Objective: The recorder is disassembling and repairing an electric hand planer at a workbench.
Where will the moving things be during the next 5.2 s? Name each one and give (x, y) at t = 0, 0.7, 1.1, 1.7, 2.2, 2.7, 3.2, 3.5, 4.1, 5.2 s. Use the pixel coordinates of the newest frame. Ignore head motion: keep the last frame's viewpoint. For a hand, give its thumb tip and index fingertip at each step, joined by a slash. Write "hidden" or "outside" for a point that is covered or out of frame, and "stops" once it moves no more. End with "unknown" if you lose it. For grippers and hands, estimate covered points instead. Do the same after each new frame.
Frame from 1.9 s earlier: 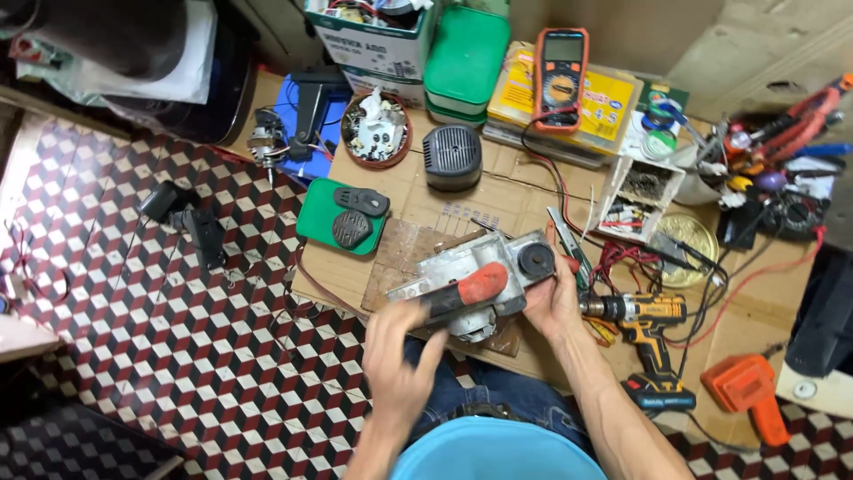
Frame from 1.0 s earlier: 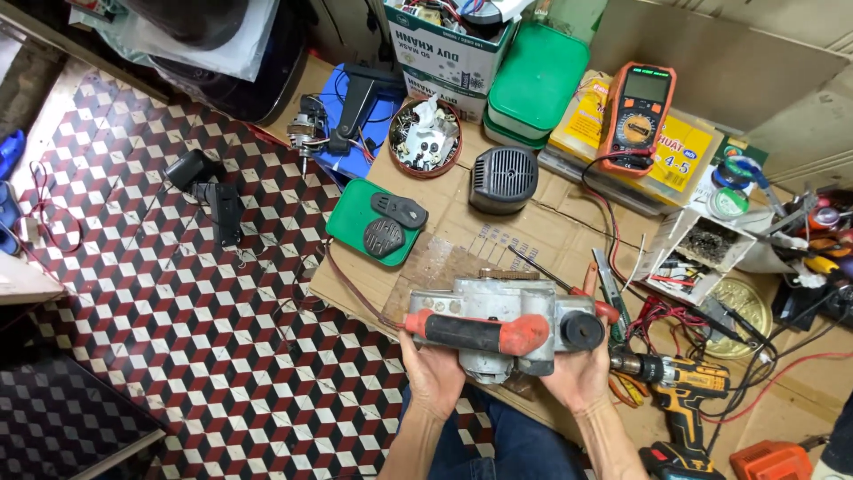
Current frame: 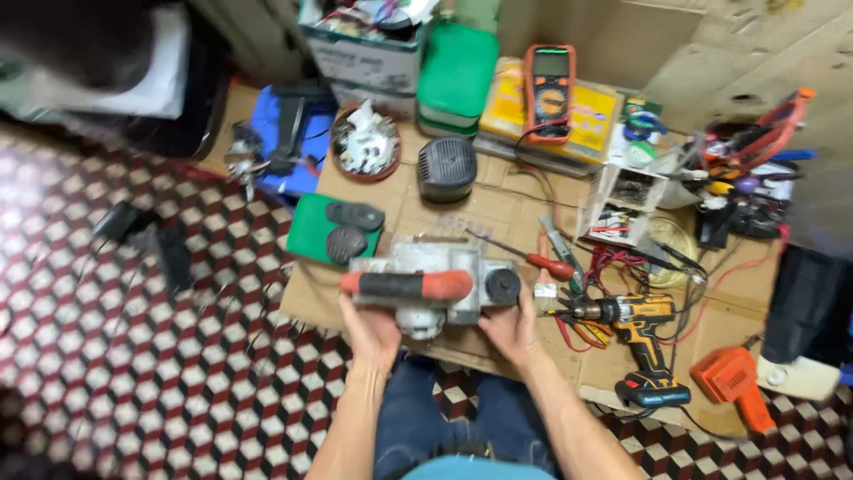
long red-handled screwdriver: (528, 257) (547, 270) (623, 371) (541, 356) (540, 349) (539, 347) (525, 349) (523, 348) (518, 341) (524, 356)
left hand: (337, 292)/(374, 267) (443, 352)/(414, 344) (443, 346)/(419, 343) (439, 348)/(421, 342) (441, 348)/(424, 342) (445, 357)/(426, 349) (481, 354)/(488, 347) (479, 350)/(485, 347) (426, 362)/(430, 346) (429, 343)/(439, 337)
right hand: (527, 280)/(496, 272) (563, 290)/(569, 283) (667, 388)/(651, 363) (567, 376)/(560, 359) (569, 371)/(563, 352) (563, 364)/(559, 353) (549, 379)/(550, 363) (523, 374)/(525, 349) (502, 361)/(515, 352) (493, 370)/(497, 365)

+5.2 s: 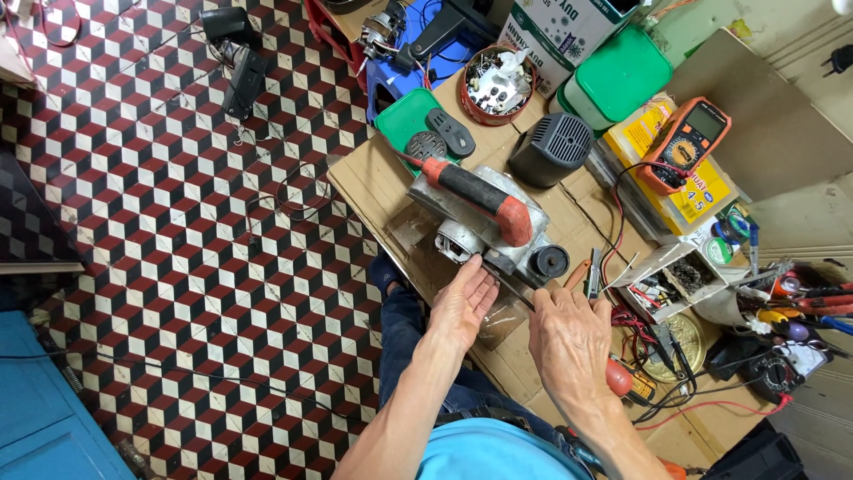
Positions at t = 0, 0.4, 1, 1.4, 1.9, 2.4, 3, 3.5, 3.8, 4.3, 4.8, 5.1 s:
long red-handled screwdriver: (553, 324) (550, 329) (570, 402) (575, 410) (594, 281) (612, 283) stops
steel forceps: hidden hidden hidden hidden hidden hidden hidden hidden outside (656, 347) (607, 331) (562, 358)
left hand: (475, 262)/(479, 267) (477, 266)/(479, 270) (503, 292)/(495, 283) (501, 294)/(493, 281) (469, 297)/(477, 309) (688, 341)/(688, 327) (664, 335)/(650, 313) (637, 329)/(631, 317) (713, 355)/(699, 344) (676, 323)/(675, 320) (618, 322)/(610, 290) (562, 338)/(557, 315)
right hand: (534, 310)/(541, 308) (537, 327)/(550, 325) (568, 410)/(570, 407) (575, 416)/(575, 416) (595, 289)/(596, 289) (689, 344)/(671, 335) (805, 358)/(828, 364) outside outside (689, 410)/(670, 392) (624, 404)/(602, 396) (580, 409)/(602, 380)

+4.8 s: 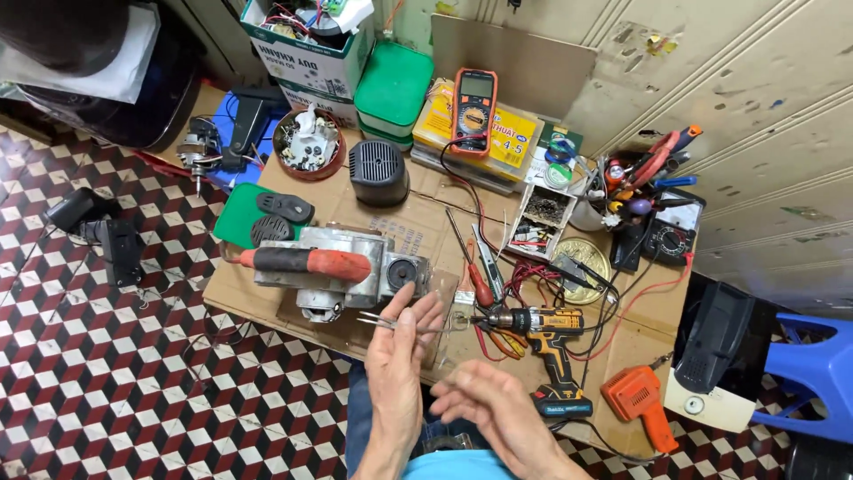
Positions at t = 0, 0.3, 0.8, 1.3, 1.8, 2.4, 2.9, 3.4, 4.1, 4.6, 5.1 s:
steel forceps: (413, 325) (405, 364) (363, 387) (365, 372) (355, 348) (357, 350) (361, 355) (363, 354) (366, 370) (372, 391) (372, 392)
left hand: (406, 316)/(409, 288) (396, 348)/(400, 328) (364, 355)/(369, 341) (316, 336)/(324, 321) (294, 307)/(274, 261) (306, 316)/(297, 272) (324, 332)/(324, 291) (325, 332)/(324, 289) (319, 333)/(321, 308) (325, 337)/(345, 318) (330, 340)/(337, 321)
right hand: (468, 373)/(454, 376) (431, 400)/(437, 365) (384, 418)/(388, 389) (355, 408)/(355, 406) (349, 380)/(346, 383) (354, 383)/(347, 383) (359, 384)/(349, 381) (362, 385)/(350, 382) (367, 413)/(354, 407) (387, 443)/(360, 433) (388, 445)/(363, 436)

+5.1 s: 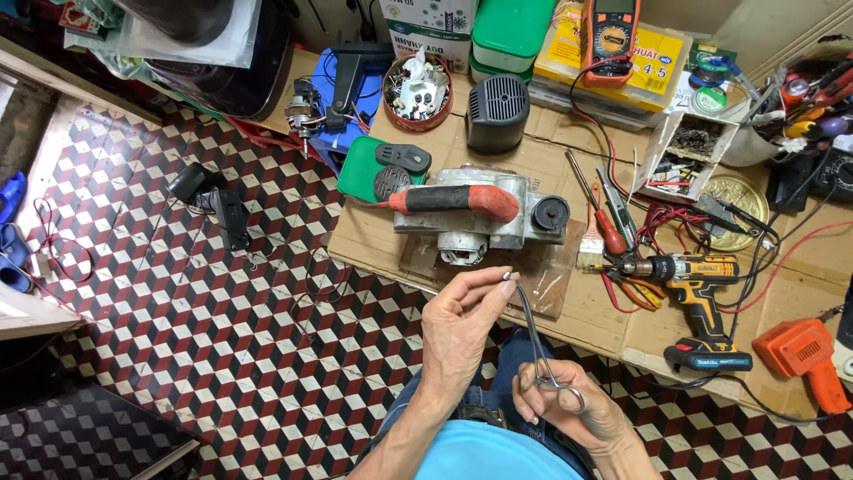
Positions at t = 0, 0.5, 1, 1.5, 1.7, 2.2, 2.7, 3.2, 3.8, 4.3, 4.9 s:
steel forceps: (536, 344) (531, 345) (547, 347) (553, 339) (548, 339) (541, 337) (535, 337) (546, 318) (555, 261) (548, 258) (548, 258)
small dark carbon brush: (508, 276) (503, 274) (503, 273) (500, 269) (502, 272) (497, 281) (491, 282) (502, 287) (500, 288) (511, 289) (501, 291)
left hand: (506, 291)/(505, 271) (505, 289)/(499, 273) (503, 284)/(500, 274) (499, 279)/(499, 269) (500, 283)/(502, 272) (495, 288)/(498, 283) (490, 292)/(491, 283) (501, 298)/(496, 286) (495, 302)/(495, 287) (507, 302)/(503, 291) (496, 307)/(489, 290)
right hand: (570, 395)/(528, 387) (567, 399)/(513, 387) (576, 394)/(525, 381) (576, 380)/(530, 365) (569, 380)/(526, 366) (560, 378)/(523, 367) (553, 376)/(517, 366) (538, 334)/(532, 331) (544, 277)/(564, 265) (531, 293)/(519, 289) (511, 293)/(505, 294)

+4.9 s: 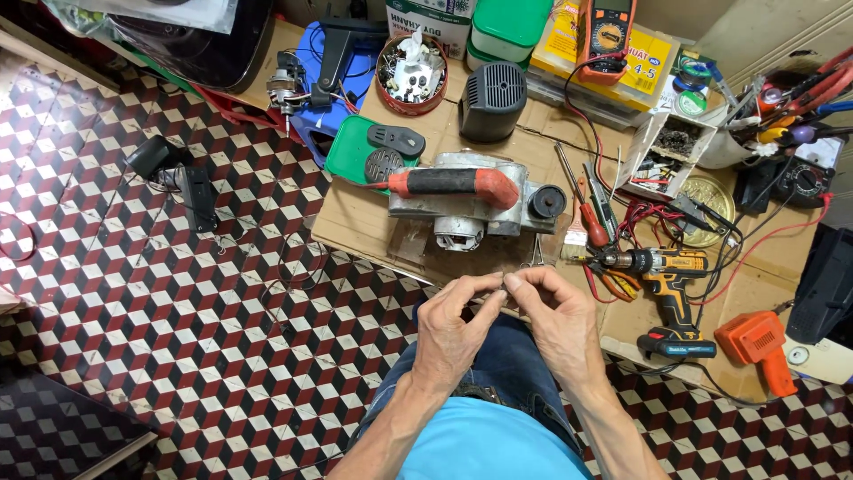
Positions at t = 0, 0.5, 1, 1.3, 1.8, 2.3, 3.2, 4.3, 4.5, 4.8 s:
small dark carbon brush: (504, 281) (497, 285) (523, 280) (545, 284) (538, 247) (389, 221) (316, 142) (513, 325) (529, 338) (532, 353)
crumpled white tissue: (413, 48) (413, 48) (413, 48) (413, 48) (413, 48) (413, 48) outside (567, 331) (578, 341) (562, 364)
left hand: (500, 296)/(495, 279) (496, 297)/(493, 282) (517, 293)/(515, 273) (538, 298)/(538, 275) (532, 263)/(533, 248) (383, 227)/(384, 221) (308, 147)/(319, 148) (505, 330)/(510, 320) (519, 344)/(523, 333) (527, 359)/(531, 350)
right hand: (512, 283)/(506, 285) (511, 292)/(504, 287) (529, 288)/(524, 288) (561, 291)/(547, 290) (553, 254)/(542, 254) (438, 97)/(431, 74) outside (574, 331)/(560, 319) (575, 341)/(562, 327) (550, 360)/(542, 346)

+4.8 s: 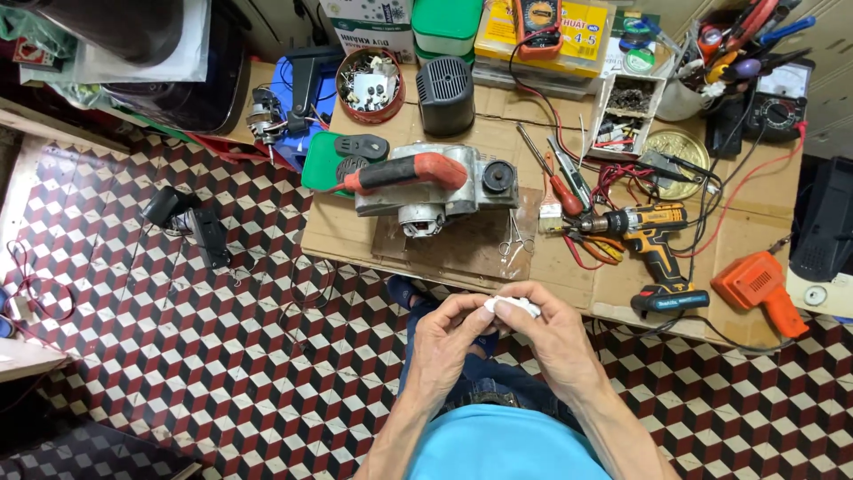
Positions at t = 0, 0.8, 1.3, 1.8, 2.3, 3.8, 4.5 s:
crumpled white tissue: (512, 307) (529, 318) (535, 322) (531, 325) (528, 325) (524, 327) (519, 325)
left hand: (485, 311)/(491, 303) (508, 327)/(513, 324) (502, 320)/(509, 317) (497, 322)/(508, 322) (503, 331)/(511, 330) (480, 321)/(501, 325) (476, 320)/(494, 320)
right hand: (506, 308)/(499, 298) (519, 315)/(512, 315) (525, 321)/(518, 313) (520, 323)/(514, 321) (520, 322)/(515, 321) (518, 317)/(513, 317) (512, 320)/(506, 319)

